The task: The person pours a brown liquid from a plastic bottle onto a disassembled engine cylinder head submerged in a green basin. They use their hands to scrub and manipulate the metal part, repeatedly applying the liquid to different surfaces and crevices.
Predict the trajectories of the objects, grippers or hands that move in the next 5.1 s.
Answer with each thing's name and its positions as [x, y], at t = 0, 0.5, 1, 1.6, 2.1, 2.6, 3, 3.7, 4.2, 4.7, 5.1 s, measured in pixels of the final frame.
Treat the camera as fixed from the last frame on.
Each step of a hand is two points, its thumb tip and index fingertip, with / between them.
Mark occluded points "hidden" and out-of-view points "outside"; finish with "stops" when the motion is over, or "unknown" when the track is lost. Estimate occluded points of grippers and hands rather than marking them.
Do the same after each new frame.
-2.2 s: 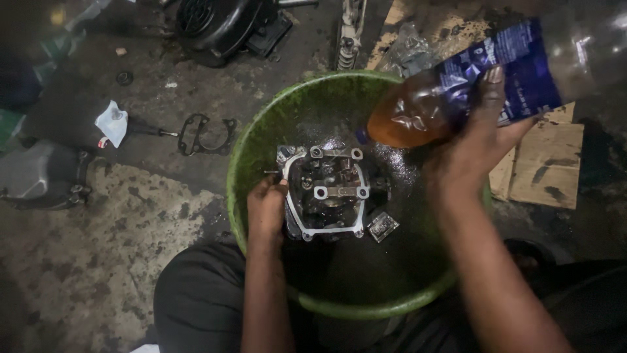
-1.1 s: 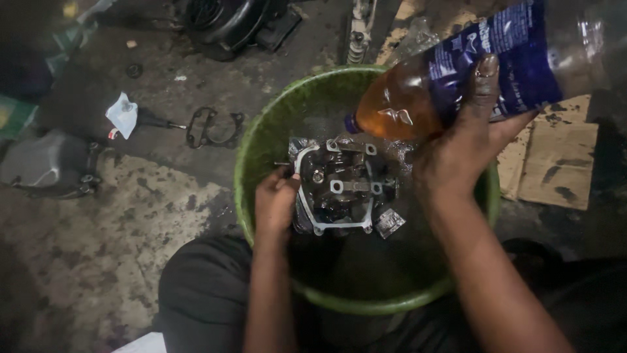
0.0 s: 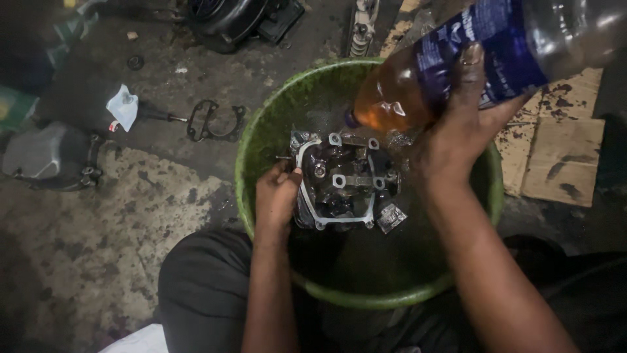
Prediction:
clear plastic bottle with blue label: [480, 59] [470, 60] [508, 58] [522, 109] [551, 62] [522, 51] [510, 50] [490, 49] [480, 61] [479, 70] [481, 65]
metal engine cylinder head: [338, 181] [340, 183] [344, 178] [335, 163] [328, 171] [311, 196] [314, 195] [324, 192] [319, 201] stops
left hand: [299, 172]/[291, 161] [301, 172]/[291, 162] [316, 174]/[291, 161] [323, 164]/[320, 131] [307, 186]/[310, 141] [300, 250]/[336, 197] [315, 253]/[335, 212] [323, 186]/[312, 153] [323, 201]/[310, 166] [326, 202]/[325, 184] [327, 207]/[325, 194]
right hand: [474, 73]/[530, 61] [461, 72]/[515, 56] [528, 54]/[525, 42] [563, 96]/[520, 86] [558, 66]/[558, 64] [531, 54]/[535, 39] [510, 62]/[523, 58] [479, 64]/[508, 37] [472, 77]/[493, 67] [474, 76]/[508, 68] [476, 76]/[491, 69]

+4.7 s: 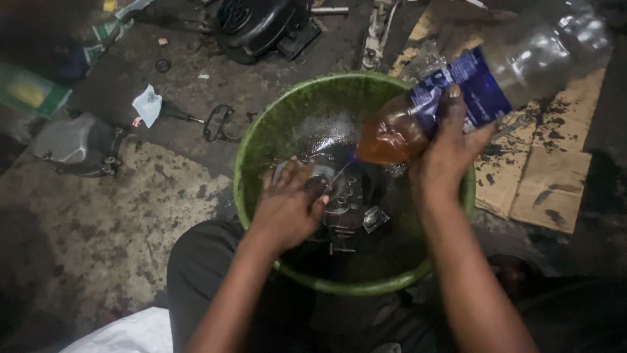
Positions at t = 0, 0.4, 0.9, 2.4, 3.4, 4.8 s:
clear plastic bottle with blue label: [468, 90] [471, 86] [423, 81] [430, 82] [465, 84] [481, 82]
left hand: [322, 201]/[324, 186] [322, 205]/[322, 194] [303, 197]/[297, 162] [292, 195]/[271, 164] [285, 196]/[271, 163] [286, 195]/[272, 164]
right hand: [461, 95]/[497, 91] [464, 95]/[482, 91] [408, 91]/[447, 82] [420, 80]/[446, 75] [457, 84]/[481, 78] [471, 80]/[489, 76]

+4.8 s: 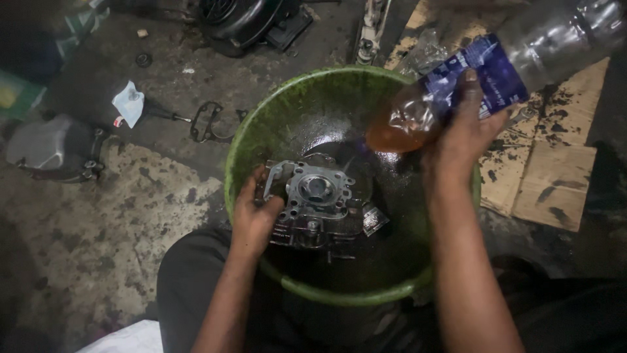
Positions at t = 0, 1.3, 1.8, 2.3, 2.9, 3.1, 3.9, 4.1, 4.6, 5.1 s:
clear plastic bottle with blue label: [482, 78] [417, 91] [443, 92] [461, 90] [472, 88] [479, 85] [472, 80] [452, 57] [406, 48] [394, 73]
left hand: [277, 200]/[261, 167] [265, 184]/[266, 150] [283, 189]/[265, 153] [282, 189]/[267, 152] [282, 190]/[266, 152] [280, 191]/[266, 153] [278, 197]/[258, 149] [254, 194]/[255, 147] [259, 208]/[256, 147] [260, 214]/[263, 150]
right hand: [471, 77]/[490, 71] [404, 97]/[415, 79] [428, 89]/[457, 69] [445, 90]/[468, 80] [453, 94]/[498, 81] [461, 85]/[513, 70] [461, 81]/[482, 67] [438, 56]/[467, 43] [390, 51]/[413, 34] [385, 80]/[400, 63]

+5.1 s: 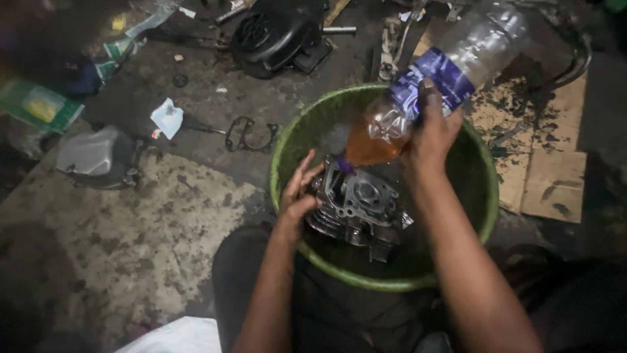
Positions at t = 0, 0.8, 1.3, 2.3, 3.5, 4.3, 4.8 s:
clear plastic bottle with blue label: [433, 83] [429, 86] [427, 90] [531, 130] [538, 146] [511, 153] [498, 159]
metal engine cylinder head: [355, 206] [358, 209] [359, 210] [347, 195] [369, 206] [360, 177] [349, 177]
left hand: [313, 204]/[312, 153] [327, 207]/[323, 149] [327, 210]/[331, 161] [333, 185]/[306, 162] [401, 224]/[362, 182] [332, 216]/[354, 167] [324, 241]/[334, 205]
right hand: [429, 86]/[435, 78] [424, 96]/[426, 83] [417, 91]/[424, 83] [522, 126]/[543, 117] [578, 135]/[533, 132] [541, 139]/[509, 134] [531, 147]/[502, 140]

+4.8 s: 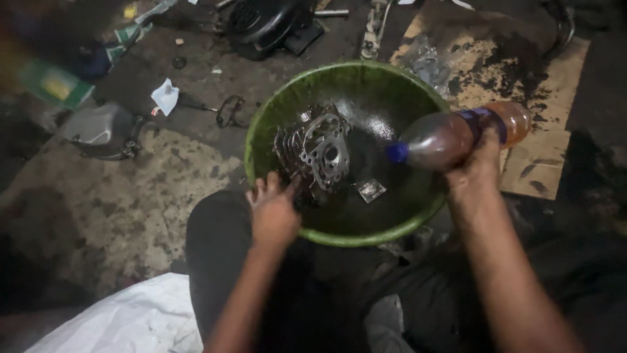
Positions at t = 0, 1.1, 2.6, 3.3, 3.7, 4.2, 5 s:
clear plastic bottle with blue label: [462, 133] [443, 135] [435, 129] [430, 141] [428, 145] [441, 146] [436, 147]
left hand: [287, 210]/[299, 176] [294, 217]/[305, 186] [302, 172]/[288, 178] [306, 176]/[288, 179] [301, 177]/[289, 179] [304, 205]/[304, 177] [312, 213]/[300, 183]
right hand: [492, 121]/[469, 114] [470, 115]/[449, 117] [421, 133]/[447, 130] [430, 139]/[446, 146] [447, 144]/[433, 142] [464, 144]/[450, 140] [466, 146]/[454, 132]

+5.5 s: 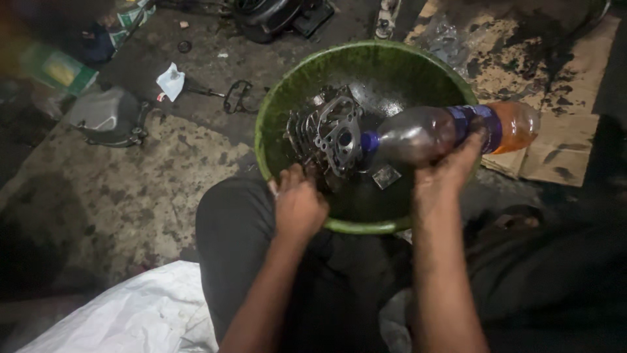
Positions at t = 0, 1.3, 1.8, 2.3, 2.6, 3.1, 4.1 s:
clear plastic bottle with blue label: [456, 132] [455, 131] [451, 123] [443, 107] [447, 107] [453, 113] [450, 108]
left hand: [317, 198]/[312, 170] [315, 201]/[314, 169] [321, 167]/[298, 173] [313, 164]/[303, 168] [307, 170]/[303, 173] [315, 173]/[300, 171] [338, 173]/[299, 166]
right hand: [484, 130]/[465, 119] [486, 131]/[460, 118] [448, 122]/[466, 124] [424, 114]/[466, 114] [430, 116]/[474, 114] [436, 120]/[467, 117] [431, 112]/[478, 110]

